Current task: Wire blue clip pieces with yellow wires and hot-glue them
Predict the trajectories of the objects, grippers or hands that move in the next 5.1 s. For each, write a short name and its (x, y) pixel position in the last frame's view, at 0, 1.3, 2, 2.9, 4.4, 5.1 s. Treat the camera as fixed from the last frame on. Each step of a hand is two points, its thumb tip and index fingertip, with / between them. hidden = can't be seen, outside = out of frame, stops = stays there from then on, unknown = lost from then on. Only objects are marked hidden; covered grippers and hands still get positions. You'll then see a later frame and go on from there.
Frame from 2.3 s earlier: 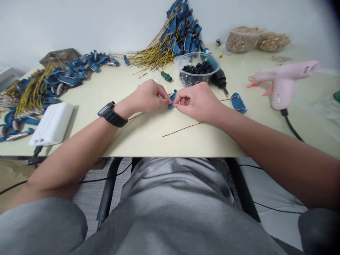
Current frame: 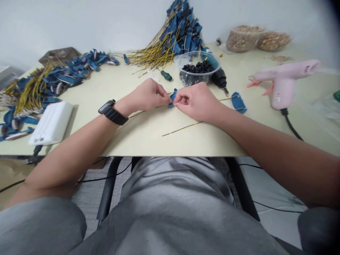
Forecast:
blue clip piece with yellow and black wires: (173, 98) (174, 98) (169, 99) (170, 96) (166, 86) (167, 90)
left hand: (168, 102)/(167, 104) (171, 99)/(168, 102) (156, 65)/(164, 88) (157, 71)/(175, 97) (157, 65)/(175, 89) (160, 73)/(170, 92)
right hand: (176, 105)/(175, 108) (171, 109)/(168, 89) (173, 118)/(169, 84) (177, 117)/(170, 79) (173, 106)/(172, 77) (167, 92)/(173, 92)

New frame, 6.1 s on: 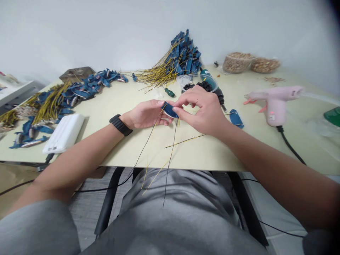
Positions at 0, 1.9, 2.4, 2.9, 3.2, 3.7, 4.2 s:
pink hot glue gun: (276, 98) (276, 98) (280, 80) (243, 80) (220, 81) (213, 89) (214, 89)
left hand: (164, 100)/(176, 108) (163, 99)/(173, 121) (163, 97)/(171, 121) (156, 84)/(176, 116) (158, 85)/(167, 116) (161, 88)/(165, 117) (163, 90)/(165, 117)
right hand: (174, 110)/(176, 112) (263, 111)/(269, 116) (261, 103)/(259, 107) unknown

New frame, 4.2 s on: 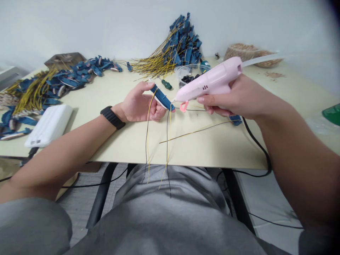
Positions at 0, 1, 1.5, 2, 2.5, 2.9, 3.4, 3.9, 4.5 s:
left hand: (158, 79)/(160, 111) (160, 79)/(160, 112) (151, 75)/(165, 108) (158, 75)/(162, 106) (157, 75)/(165, 105) (158, 78)/(161, 107) (159, 75)/(163, 106) stops
right hand: (197, 103)/(205, 105) (193, 105)/(208, 106) (197, 102)/(205, 104) (195, 103)/(206, 105) (188, 106)/(205, 104) (191, 105)/(207, 104) (188, 107)/(205, 103) (193, 103)/(204, 105) (195, 103)/(209, 106)

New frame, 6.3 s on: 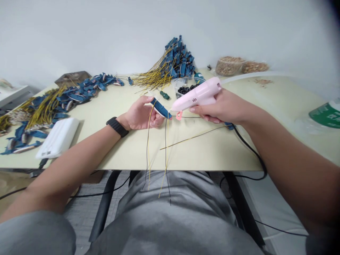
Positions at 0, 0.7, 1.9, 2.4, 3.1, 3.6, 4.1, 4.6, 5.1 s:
left hand: (158, 90)/(160, 115) (158, 89)/(160, 117) (156, 91)/(163, 117) (156, 92)/(160, 120) (156, 92)/(160, 120) (154, 90)/(161, 120) (157, 93)/(166, 118) stops

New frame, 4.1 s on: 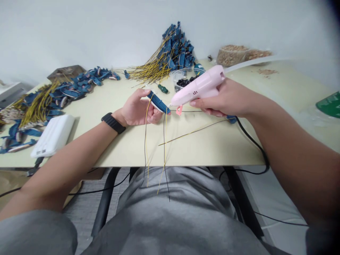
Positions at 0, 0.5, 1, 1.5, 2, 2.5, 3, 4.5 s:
left hand: (154, 86)/(164, 113) (154, 85)/(166, 113) (154, 82)/(163, 114) (154, 86)/(157, 116) (155, 84)/(158, 116) (160, 87)/(159, 117) (162, 91)/(165, 115) (161, 87)/(163, 116)
right hand: (186, 107)/(202, 106) (186, 106)/(205, 108) (185, 108)/(204, 106) (186, 107)/(204, 107) (184, 110)/(201, 107) (187, 107)/(193, 111) (185, 108)/(197, 108) unknown

